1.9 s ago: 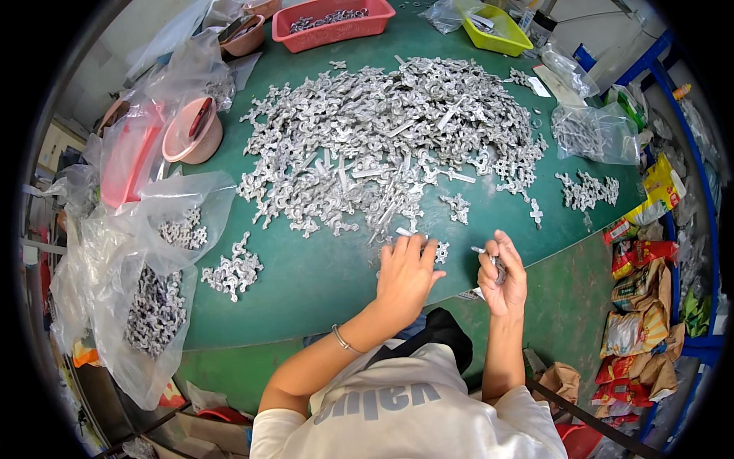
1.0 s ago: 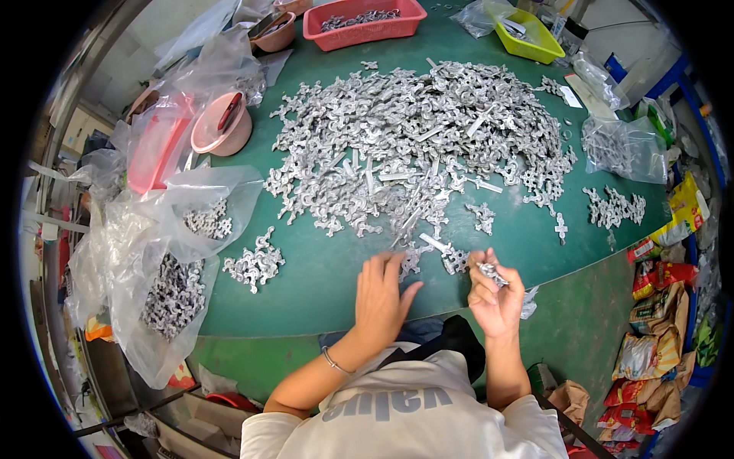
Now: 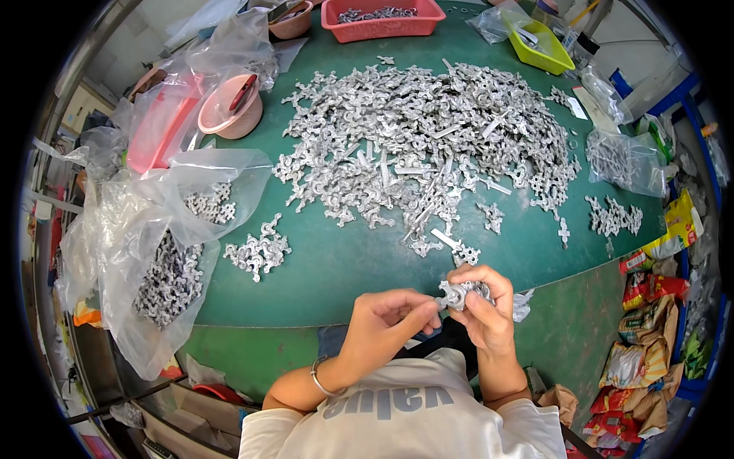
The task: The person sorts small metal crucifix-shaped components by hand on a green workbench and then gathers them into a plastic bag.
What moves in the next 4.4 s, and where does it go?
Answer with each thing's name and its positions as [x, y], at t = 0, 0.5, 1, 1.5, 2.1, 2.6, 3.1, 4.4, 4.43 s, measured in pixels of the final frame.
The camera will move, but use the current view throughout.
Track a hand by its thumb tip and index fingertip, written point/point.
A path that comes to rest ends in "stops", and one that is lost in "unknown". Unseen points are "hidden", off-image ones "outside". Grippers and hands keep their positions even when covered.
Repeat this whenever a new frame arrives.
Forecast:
handful of metal crucifix pieces: [479, 294] [477, 299] [477, 301] [478, 305] [482, 305] [473, 304] [478, 306] [488, 314] [489, 314]
small metal crucifix piece: [452, 296] [453, 306] [452, 310] [451, 315] [456, 323] [446, 316] [449, 318] [448, 312] [449, 312]
left hand: [428, 307]/[436, 311] [436, 329]/[438, 319] [434, 334]/[437, 323] [432, 336]/[433, 327] [431, 335]/[439, 336] [435, 337]/[436, 339] [433, 338]/[434, 341] [428, 336]/[428, 315] [427, 336]/[427, 316]
right hand: [467, 294]/[453, 280] [471, 305]/[456, 290] [471, 307]/[455, 293] [471, 311]/[455, 296] [467, 309]/[466, 306] [462, 305]/[450, 297] [466, 308]/[455, 301] [469, 312]/[464, 298] [469, 313]/[464, 298]

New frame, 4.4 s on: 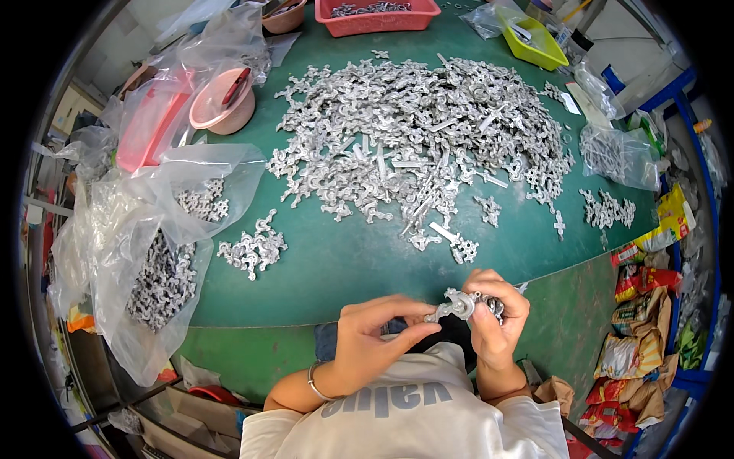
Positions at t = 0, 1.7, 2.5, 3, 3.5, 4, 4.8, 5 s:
handful of metal crucifix pieces: [493, 306] [483, 304] [484, 260] [430, 295] [457, 293] [462, 306] [459, 311] hidden
small metal crucifix piece: [454, 305] [454, 327] hidden hidden hidden hidden hidden hidden
small metal crucifix piece: hidden hidden hidden [421, 280] [417, 279] [433, 303] [434, 311] [431, 313]
left hand: [432, 330]/[431, 310] [438, 360]/[433, 338] [284, 267]/[260, 248] [411, 290]/[419, 262] [395, 288]/[395, 263] [402, 315]/[403, 303] [414, 332]/[414, 329] [407, 329]/[415, 332]
right hand: [474, 305]/[468, 291] [476, 311]/[461, 308] [489, 235]/[470, 234] [435, 262]/[414, 256] [442, 281]/[429, 264] [453, 291]/[443, 288] [461, 297]/[436, 293] [460, 297]/[437, 293]

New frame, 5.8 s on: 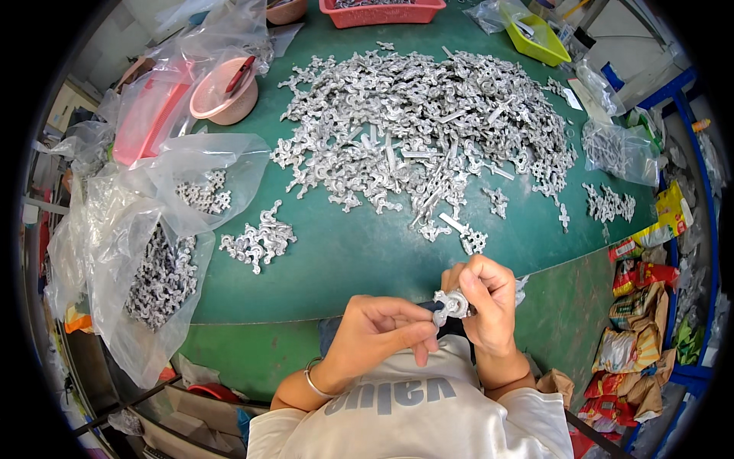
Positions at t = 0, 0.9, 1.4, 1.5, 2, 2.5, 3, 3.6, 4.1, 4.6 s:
handful of metal crucifix pieces: hidden hidden hidden hidden [525, 254] [508, 261] [484, 278] [494, 294] [499, 300] [498, 302]
small metal crucifix piece: hidden hidden hidden hidden hidden [394, 227] [438, 274] [449, 289] [452, 298] [459, 316]
left hand: [426, 328]/[434, 323] [437, 346]/[441, 335] [438, 346]/[445, 330] [439, 339]/[444, 318] [433, 253]/[436, 232] [388, 234]/[386, 222] [426, 269]/[433, 259] [432, 303]/[433, 273] [426, 318]/[431, 289] [444, 352]/[441, 325]
right hand: [460, 273]/[465, 298] [463, 278]/[467, 302] [463, 275]/[467, 300] [471, 265]/[468, 290] [543, 222]/[533, 224] [503, 245]/[498, 232] [451, 287]/[452, 258] [460, 294]/[458, 271] [465, 301]/[460, 279] [481, 305]/[460, 294]

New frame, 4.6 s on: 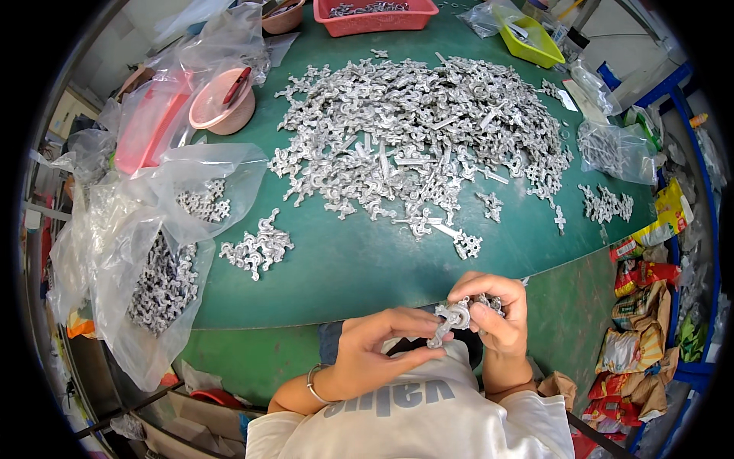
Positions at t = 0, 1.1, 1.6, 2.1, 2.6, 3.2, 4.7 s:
handful of metal crucifix pieces: [489, 305] [484, 258] [480, 276] [475, 299] [481, 310] [479, 312] [467, 318]
small metal crucifix piece: [450, 319] [311, 243] hidden hidden hidden hidden hidden
small metal crucifix piece: hidden hidden [424, 223] [420, 284] [427, 297] [434, 302] [443, 301]
left hand: [436, 355]/[432, 328] [303, 260]/[304, 257] [339, 267]/[328, 246] [405, 297]/[406, 270] [408, 310]/[413, 285] [411, 315]/[421, 290] [423, 301]/[440, 283]
right hand: [471, 309]/[450, 298] [462, 249]/[457, 252] [434, 229]/[439, 219] [436, 292]/[444, 286] [442, 297]/[452, 289] [441, 305]/[452, 291] [439, 327]/[455, 307]

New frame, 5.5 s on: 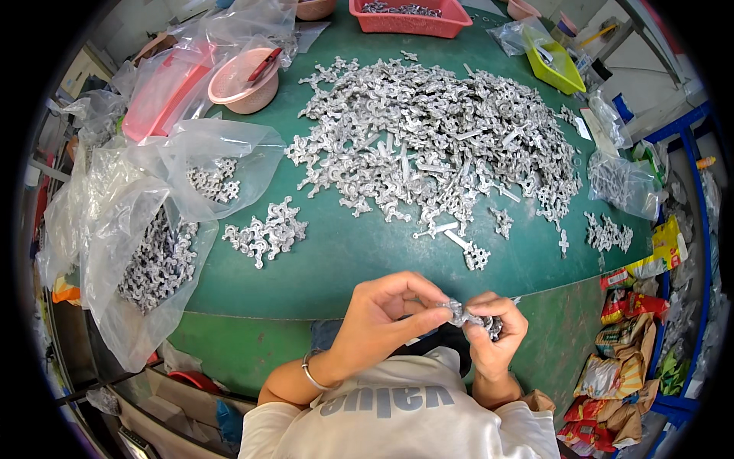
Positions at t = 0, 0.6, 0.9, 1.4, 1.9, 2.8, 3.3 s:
handful of metal crucifix pieces: [492, 327] [494, 329] [492, 298] [482, 303] [471, 308] [487, 311] [482, 308]
small metal crucifix piece: [460, 314] [456, 311] [362, 251] hidden hidden hidden hidden
small metal crucifix piece: hidden hidden hidden [443, 209] [430, 280] [438, 305] [438, 302]
left hand: [440, 307]/[446, 299] [441, 292]/[440, 306] [344, 239]/[345, 250] [333, 245]/[327, 228] [414, 291]/[420, 267] [417, 293]/[419, 302] [417, 284]/[418, 304]
right hand: [465, 323]/[473, 315] [477, 324]/[469, 325] [469, 290]/[465, 292] [450, 216]/[446, 206] [446, 283]/[452, 278] [461, 303]/[460, 304] [469, 296]/[461, 307]

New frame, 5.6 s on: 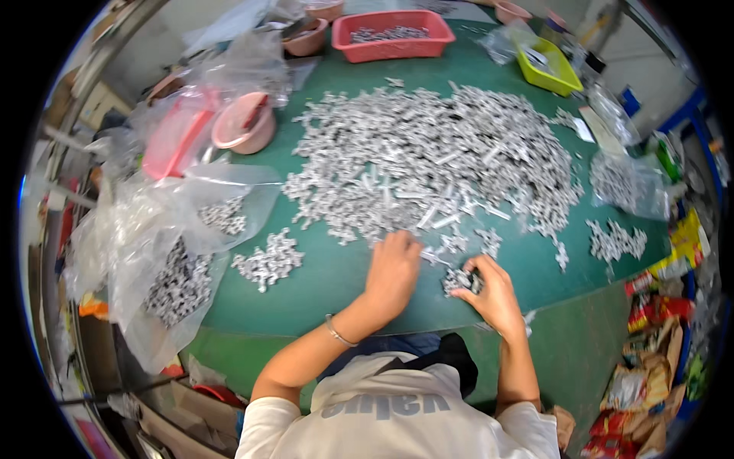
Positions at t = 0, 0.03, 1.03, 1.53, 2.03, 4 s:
handful of metal crucifix pieces: [461, 281] [459, 281] [484, 267] [512, 317] hidden hidden
left hand: [417, 262]/[421, 249] [416, 262]/[419, 248] [289, 217]/[279, 198] [385, 297]/[393, 280] outside unknown
right hand: [458, 290]/[469, 268] [454, 291]/[466, 270] [466, 257]/[460, 260] [519, 294]/[509, 309] [518, 297]/[516, 296] [479, 250]/[482, 235]

